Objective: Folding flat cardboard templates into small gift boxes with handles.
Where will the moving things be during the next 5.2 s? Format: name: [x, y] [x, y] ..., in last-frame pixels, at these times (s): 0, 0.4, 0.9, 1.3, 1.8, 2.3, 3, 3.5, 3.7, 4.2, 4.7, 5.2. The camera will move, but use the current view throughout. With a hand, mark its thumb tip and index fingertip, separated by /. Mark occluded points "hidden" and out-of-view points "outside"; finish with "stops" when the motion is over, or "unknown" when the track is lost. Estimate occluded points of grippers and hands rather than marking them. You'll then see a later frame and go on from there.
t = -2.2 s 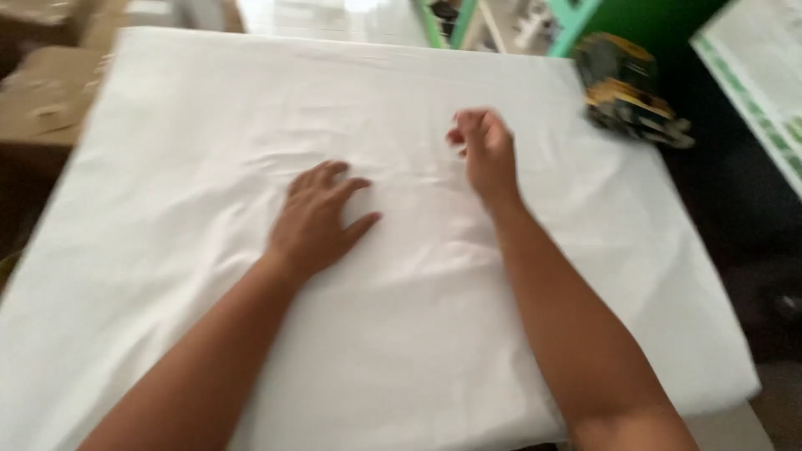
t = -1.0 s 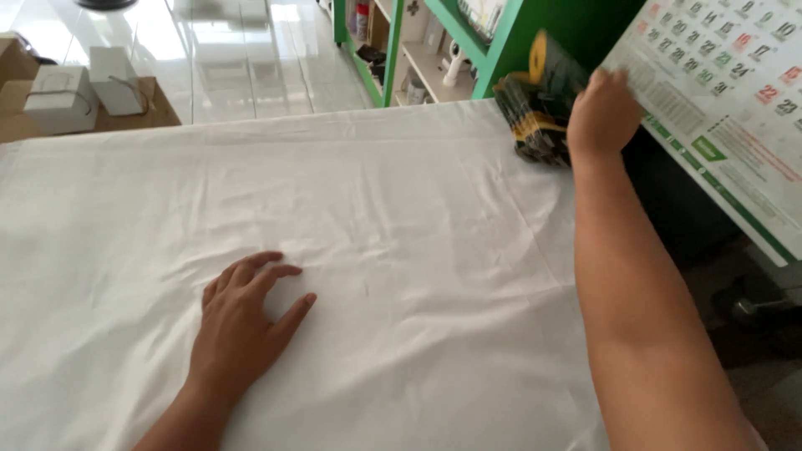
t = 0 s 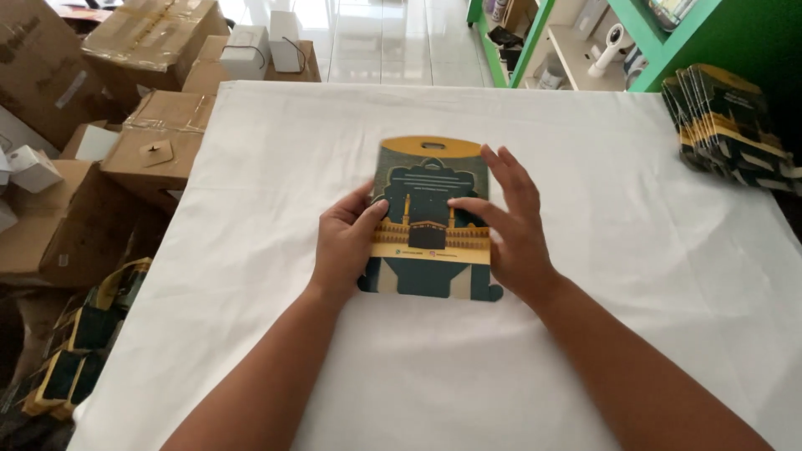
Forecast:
green and yellow cardboard gift box: [431, 219] [434, 217] [439, 219] [440, 224] [433, 228] [442, 234] [446, 245] [449, 251] [448, 253] [452, 254] [474, 238] [463, 212]
left hand: [392, 203]/[387, 177] [395, 226]/[391, 207] [415, 231]/[404, 203] [467, 292]/[402, 179] [455, 265]/[379, 182] [466, 277]/[358, 189] [441, 263]/[430, 219] [417, 258]/[424, 239] [413, 253]/[417, 237] [403, 237]/[414, 215] [481, 290]/[465, 234] [443, 286]/[462, 267]
right hand: [457, 225]/[450, 200] [465, 225]/[459, 220] [473, 232]/[471, 194] [447, 274]/[463, 200] [448, 254]/[536, 187] [459, 263]/[460, 217] [470, 262]/[465, 222] [477, 267]/[473, 241] [498, 258]/[503, 232] [482, 280]/[494, 246] [479, 298]/[517, 242] [489, 297]/[479, 249]

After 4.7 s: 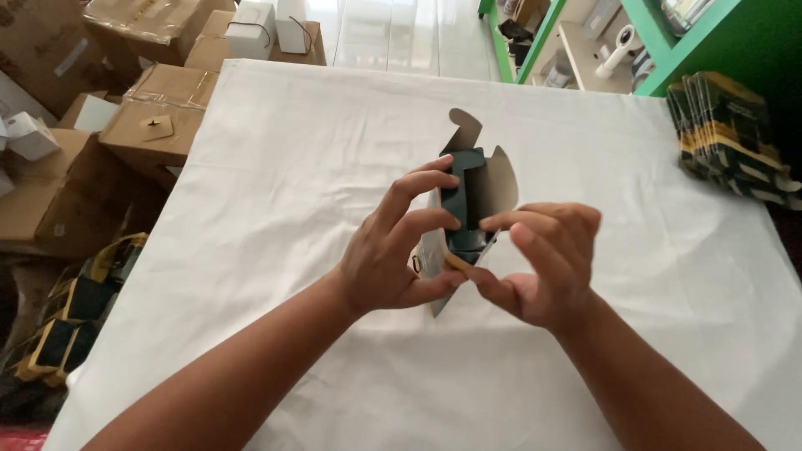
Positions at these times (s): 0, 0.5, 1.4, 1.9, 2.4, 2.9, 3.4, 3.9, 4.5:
green and yellow cardboard gift box: [466, 225] [465, 217] [454, 226] [453, 220] [469, 221] [482, 226] [485, 228] [469, 225] [464, 223]
left hand: [471, 279]/[459, 224] [434, 273]/[454, 255] [451, 283]/[456, 269] [403, 225]/[402, 190] [456, 304]/[474, 276] [454, 302]/[477, 273] [461, 282]/[482, 258] [466, 282]/[470, 267] [464, 279]/[460, 258]
right hand: [469, 286]/[509, 234] [479, 286]/[472, 239] [475, 290]/[481, 273] [498, 250]/[519, 227] [488, 299]/[474, 255] [498, 271]/[520, 273] [506, 265]/[517, 255] [505, 273]/[495, 264] [496, 270]/[504, 262]

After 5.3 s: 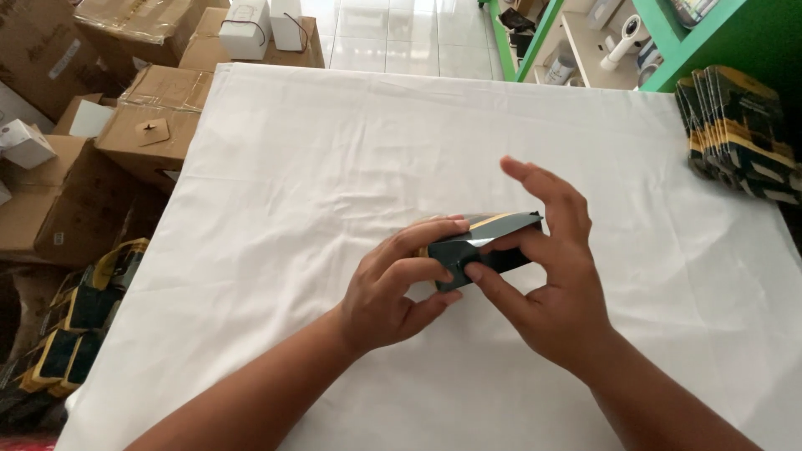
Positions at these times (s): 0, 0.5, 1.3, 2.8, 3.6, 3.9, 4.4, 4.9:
green and yellow cardboard gift box: [479, 251] [480, 254] [482, 254] [460, 251] [461, 232] [460, 229] [465, 217] [478, 274]
left hand: [453, 289]/[445, 274] [449, 281]/[446, 268] [450, 282]/[446, 268] [469, 282]/[473, 272] [431, 259]/[421, 218] [425, 254]/[413, 223] [460, 294]/[413, 193] [473, 334]/[482, 289]
right hand: [472, 262]/[486, 257] [486, 253]/[484, 253] [481, 266]/[485, 278] [475, 299]/[494, 238] [498, 252]/[502, 226] [498, 250]/[506, 215] [476, 268]/[493, 223] [505, 261]/[506, 209]

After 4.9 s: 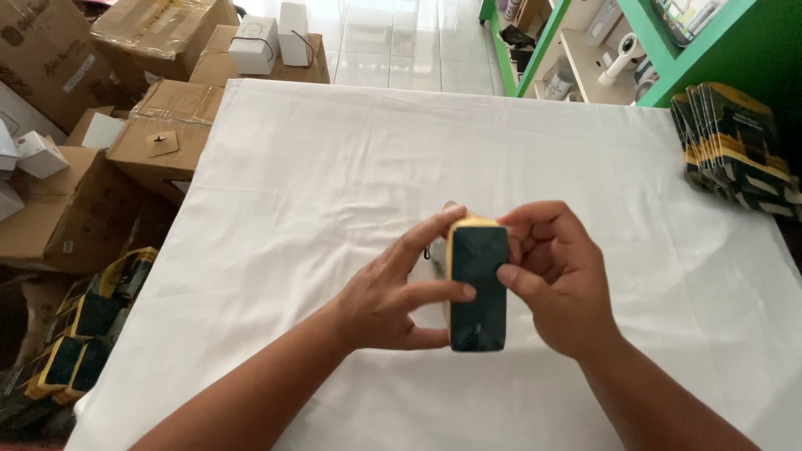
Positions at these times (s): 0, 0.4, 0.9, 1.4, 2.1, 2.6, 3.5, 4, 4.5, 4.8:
green and yellow cardboard gift box: [475, 281] [465, 266] [454, 247] [461, 262] [463, 264] [464, 264] [464, 247] [460, 245] [461, 252] [454, 222]
left hand: [470, 340]/[478, 294] [460, 321]/[468, 268] [456, 308]/[451, 240] [458, 312]/[450, 289] [460, 310]/[448, 286] [457, 313]/[450, 286] [461, 293]/[414, 210] [442, 282]/[422, 222] [445, 285]/[437, 246] [429, 242]/[412, 192]
right hand: [501, 268]/[502, 219] [495, 255]/[500, 203] [489, 278]/[475, 212] [492, 258]/[505, 251] [489, 259]/[482, 250] [472, 287]/[480, 246] [471, 287]/[504, 203] [477, 282]/[521, 221] [475, 288]/[484, 260] [493, 307]/[523, 249]

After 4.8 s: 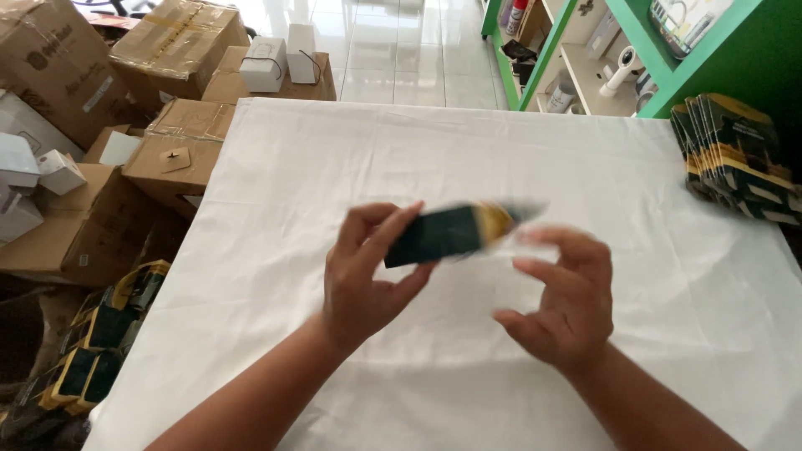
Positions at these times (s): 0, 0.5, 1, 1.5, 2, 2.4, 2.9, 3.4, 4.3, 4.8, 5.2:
green and yellow cardboard gift box: [454, 233] [488, 222] [453, 260] [453, 262] [455, 261] [443, 266] [455, 267] [455, 267] [450, 266] [435, 240] [456, 273]
left hand: [430, 252]/[413, 205] [452, 279]/[419, 210] [468, 313]/[428, 215] [460, 311]/[431, 227] [460, 312]/[430, 230] [455, 309]/[441, 281] [442, 283]/[436, 236] [429, 275]/[436, 255] [428, 270]/[409, 250] [434, 325]/[430, 210] [453, 282]/[432, 241]
right hand: [493, 316]/[521, 259] [514, 236]/[539, 203] [525, 271]/[503, 233] [498, 270]/[456, 230] [488, 268]/[491, 236] [470, 288]/[472, 263] [476, 279]/[479, 238] [477, 276]/[480, 246] [483, 270]/[503, 246] [490, 335]/[469, 233] [500, 253]/[486, 239]

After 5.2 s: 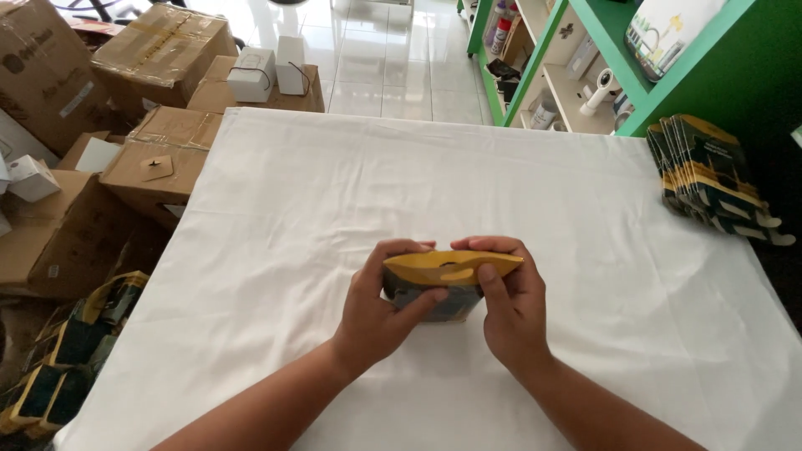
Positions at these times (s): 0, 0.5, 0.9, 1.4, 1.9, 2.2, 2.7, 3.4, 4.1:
green and yellow cardboard gift box: [445, 283] [445, 284] [452, 295] [448, 291] [444, 287] [444, 286] [426, 278] [423, 271] [426, 267]
left hand: [442, 292]/[421, 251] [428, 280]/[416, 270] [441, 283]/[426, 280] [438, 272]/[425, 280] [412, 261]/[424, 274] [405, 262]/[431, 265] [444, 291]/[434, 256] [413, 275]/[414, 245] [403, 246]/[390, 206]
right hand: [488, 263]/[474, 249] [483, 269]/[459, 258] [463, 279]/[469, 278] [487, 270]/[460, 267] [500, 260]/[453, 255] [475, 267]/[454, 258] [447, 273]/[443, 260] [446, 217]/[435, 194] [457, 274]/[441, 258]

